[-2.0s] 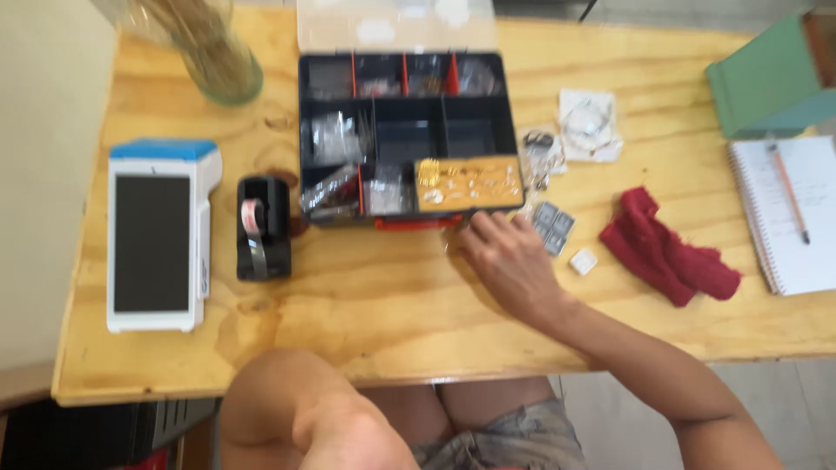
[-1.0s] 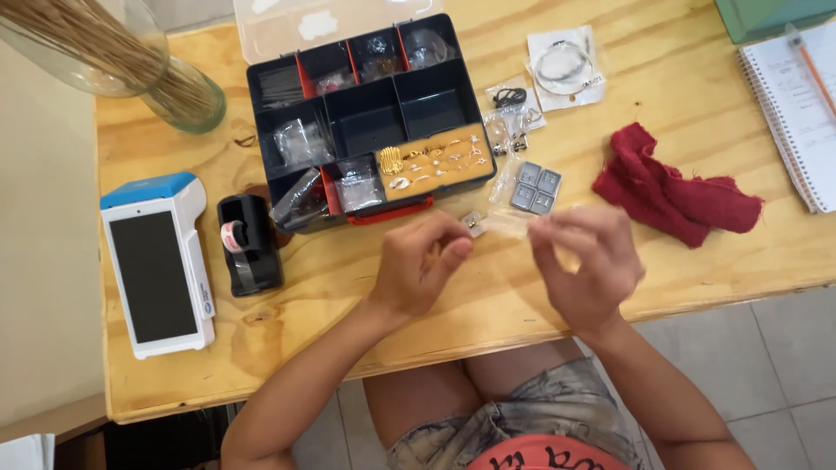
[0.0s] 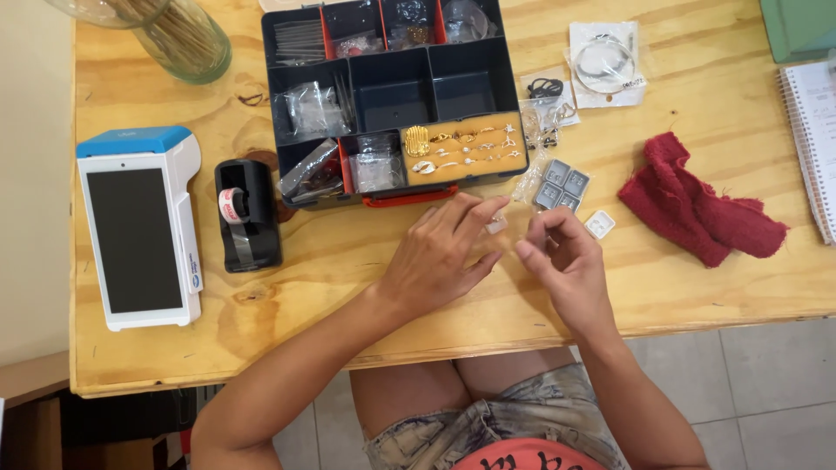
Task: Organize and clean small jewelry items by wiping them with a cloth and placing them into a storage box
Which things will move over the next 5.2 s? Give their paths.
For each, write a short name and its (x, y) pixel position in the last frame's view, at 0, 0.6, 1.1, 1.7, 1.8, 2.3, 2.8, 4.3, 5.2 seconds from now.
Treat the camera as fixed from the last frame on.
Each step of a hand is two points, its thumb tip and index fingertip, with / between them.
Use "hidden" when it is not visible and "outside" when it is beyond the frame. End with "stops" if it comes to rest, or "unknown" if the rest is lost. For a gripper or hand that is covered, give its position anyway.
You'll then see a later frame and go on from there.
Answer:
small clear zip bag: (513, 235) (507, 231) (508, 221) (494, 228) (495, 227) (503, 229) stops
white earring card: (496, 223) (496, 223) (496, 223) (517, 230) (525, 223) (520, 229) (498, 232) stops
white earring card: (600, 225) (600, 225) (600, 225) (600, 225) (600, 225) (600, 225) (600, 225) (530, 243) (522, 227)
right hand: (520, 238)/(533, 240) (521, 235)/(516, 235) (552, 207)/(535, 201) (517, 241)/(514, 222) (531, 235)/(532, 210) (523, 247)/(541, 213) (542, 249)/(535, 235) (526, 260)/(551, 217) (528, 240)/(543, 226)

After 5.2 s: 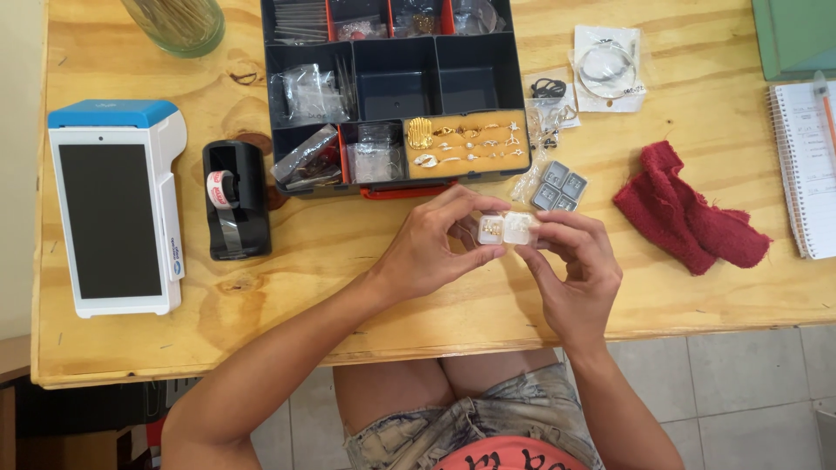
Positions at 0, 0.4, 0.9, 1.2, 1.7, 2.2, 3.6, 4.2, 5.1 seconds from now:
small clear zip bag: (506, 228) (499, 231) (501, 238) (500, 242) (509, 239) (563, 45) (522, 53) stops
white earring card: (491, 230) (472, 231) (487, 244) (496, 251) hidden hidden hidden hidden hidden
white earring card: (517, 228) (497, 232) (505, 235) (505, 235) hidden hidden hidden hidden hidden
clear plastic wrapper: (526, 183) (526, 183) (526, 183) (526, 183) (526, 183) (526, 183) (516, 272) (512, 268) (504, 238)
gray earring card: (555, 174) (555, 174) (555, 174) (555, 174) (555, 174) (555, 174) (500, 266) hidden hidden
gray earring card: (545, 196) (545, 196) (545, 196) (545, 196) (545, 196) (545, 196) (511, 287) hidden hidden
gray earring card: (575, 185) (575, 185) (575, 185) (575, 185) (575, 185) (575, 185) (529, 261) (525, 265) (529, 250)
gray earring card: (564, 205) (564, 205) (564, 205) (564, 205) (564, 205) (564, 205) (540, 285) (549, 278) (554, 267)
left hand: (502, 251)/(503, 204) (506, 253)/(506, 211) (503, 239)/(495, 221) (495, 226)/(489, 208) (494, 229)/(497, 223) (496, 241)/(499, 208) (510, 263)/(515, 215) (512, 279)/(500, 236) (498, 241)/(497, 224)
right hand: (522, 242)/(539, 228) (509, 253)/(526, 232) (527, 235)/(536, 230) (530, 226)/(550, 212) (522, 235)/(529, 228) (571, 23)/(574, 21) (555, 266)/(508, 254) (519, 283)/(503, 268) (532, 262)/(520, 230)

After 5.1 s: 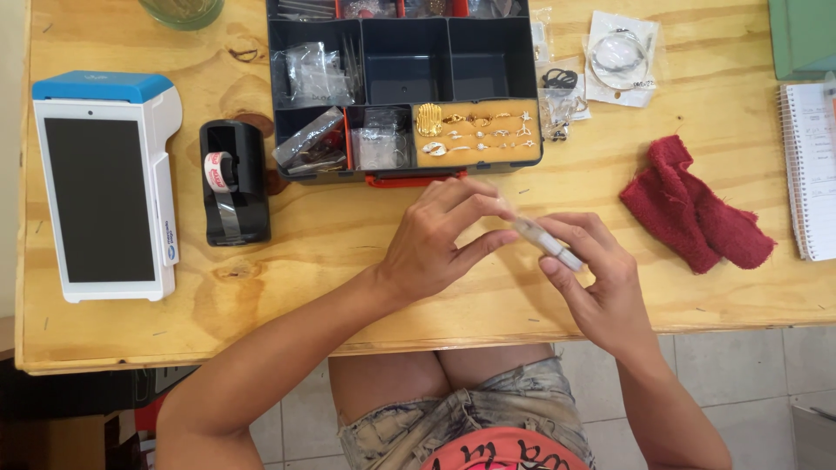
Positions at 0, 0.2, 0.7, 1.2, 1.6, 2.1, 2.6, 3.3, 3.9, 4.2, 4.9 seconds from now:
red cloth: (690, 209) (690, 209) (690, 209) (690, 209) (690, 209) (690, 209) (674, 251) (531, 320) (547, 261) (550, 298) (683, 185)
clear plastic wrapper: (522, 227) (507, 211) (510, 210) (486, 220) (521, 213) (547, 180) stops
gray earring card: hidden hidden (538, 211) (522, 224) (498, 213) (487, 218) (524, 227) (537, 250) (529, 238) (540, 253) hidden
gray earring card: hidden hidden (532, 236) (517, 249) (528, 232) (570, 184) stops
gray earring card: (546, 240) (542, 217) (561, 219) (546, 230) (567, 223) (597, 195) stops
gray earring card: (570, 258) (551, 243) (550, 246) (536, 258) (558, 248) (582, 217) stops
left hand: (514, 230)/(513, 212) (501, 211)/(510, 216) (487, 209)/(506, 203) (506, 235)/(506, 218) (492, 232)/(481, 220) (505, 244)/(467, 214) (517, 236)/(522, 217) (527, 257)/(544, 226) (525, 246)/(528, 220) (524, 256)/(536, 237) (468, 205)/(490, 191)
right hand: (546, 253)/(534, 220) (541, 249)/(536, 205) (532, 258)/(556, 213) (526, 270)/(534, 237) (542, 261)/(564, 212) (583, 235)/(608, 201) (664, 246)/(682, 228) (538, 265)/(522, 259) (545, 281)/(530, 251) (557, 250)/(539, 243) (673, 203)/(686, 187)

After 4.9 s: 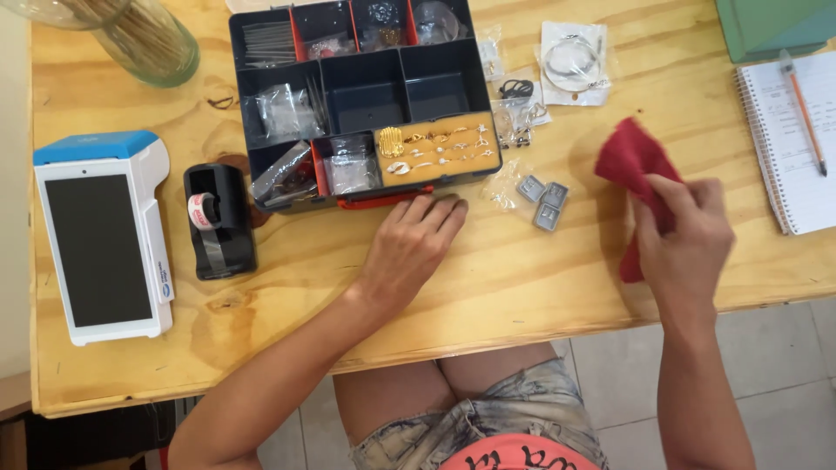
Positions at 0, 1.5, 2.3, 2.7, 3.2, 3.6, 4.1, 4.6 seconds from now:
red cloth: (637, 176) (630, 185) (668, 176) (545, 260) (501, 237) (516, 299) (486, 283) (490, 305)
clear plastic wrapper: (506, 187) (546, 210) (538, 189) stops
gray earring card: (530, 188) (563, 209) (518, 219) (489, 214) (478, 232) (498, 260) (506, 242) (499, 269)
gray earring card: (554, 196) (580, 213) (576, 186) stops
gray earring card: (546, 217) (577, 230) (574, 210) stops
left hand: (441, 218)/(460, 202) (540, 215)/(549, 198) (504, 231)/(517, 204) (495, 237)/(482, 203) (483, 256)/(471, 222) (485, 259)/(493, 243) (502, 271)/(509, 214) (494, 272)/(505, 248)
right hand: (639, 194)/(648, 178) (567, 246)/(575, 190) (628, 192)/(648, 141) (548, 277)/(567, 247) (512, 237)/(529, 229) (525, 230)/(500, 230) (523, 222)/(515, 213) (512, 232)/(499, 227)

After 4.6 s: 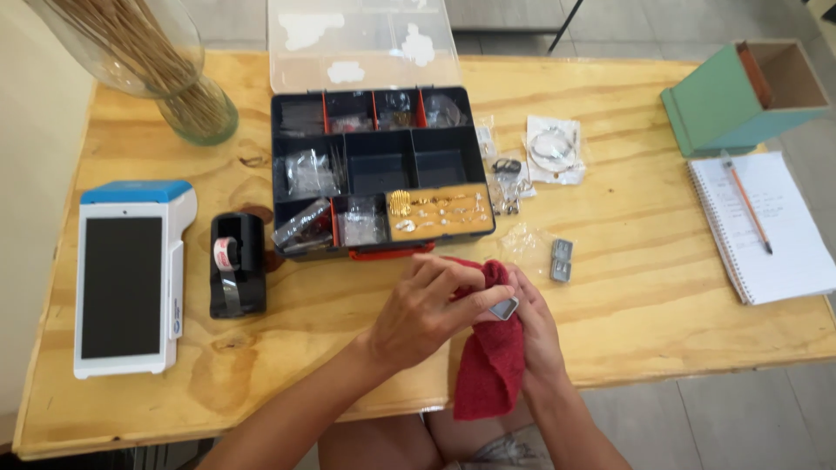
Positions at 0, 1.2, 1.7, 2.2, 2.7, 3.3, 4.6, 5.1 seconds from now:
red cloth: (491, 346) (699, 287) (628, 247) (620, 244) (615, 247) (615, 243) (612, 226) (556, 218)
clear plastic wrapper: (526, 248) (526, 248) (526, 248) (526, 248) (547, 264) (572, 264) (576, 245) (576, 245)
gray earring card: (503, 307) (487, 253) stops
gray earring card: (562, 249) (562, 249) (562, 249) (569, 251) (573, 257) (568, 260) (491, 236) (489, 253)
gray earring card: (559, 270) (559, 270) (559, 270) (572, 272) (576, 278) (573, 281) (569, 253) hidden
left hand: (498, 310)/(508, 287) (480, 255)/(494, 252) (490, 260)/(508, 249) (535, 243)/(536, 242) (533, 254)/(532, 258) (569, 261)/(568, 252) (498, 250)/(495, 247) (496, 251)/(487, 251)
right hand: (510, 280)/(499, 275) (749, 281)/(746, 267) (608, 261)/(596, 244) (579, 292)/(587, 237) (581, 299)/(589, 240) (576, 300)/(580, 243) (576, 275)/(585, 222) (541, 257)/(528, 241)

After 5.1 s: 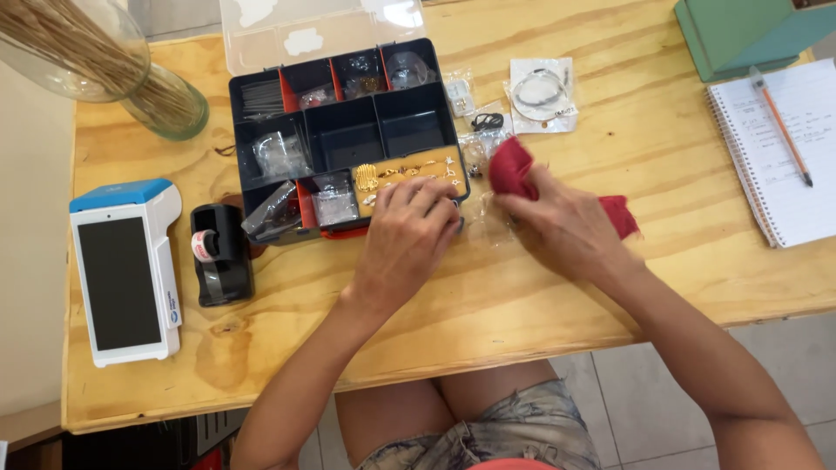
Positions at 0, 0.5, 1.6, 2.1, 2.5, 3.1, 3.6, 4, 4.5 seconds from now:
red cloth: (529, 176) (520, 183) (521, 183) (548, 186) (545, 295) (526, 283) (529, 273) (540, 264) (548, 252)
gray earring card: (458, 222) (461, 200) (471, 183) (468, 191) (520, 232) (525, 228) (530, 223) (535, 218) (510, 237)
left hand: (460, 220)/(449, 221) (454, 197)/(454, 207) (456, 183)/(456, 185) (465, 198)/(460, 193) (529, 243)/(532, 215) (530, 213)/(523, 221) (528, 221)/(535, 222) (535, 233)/(552, 201) (515, 258)/(530, 164)
right hand: (516, 221)/(501, 204) (488, 226)/(481, 206) (484, 219)/(476, 208) (514, 208)/(510, 173) (580, 237)/(548, 217) (552, 224)/(533, 211) (568, 222)/(541, 183) (583, 264)/(612, 185) (550, 269)/(561, 269)

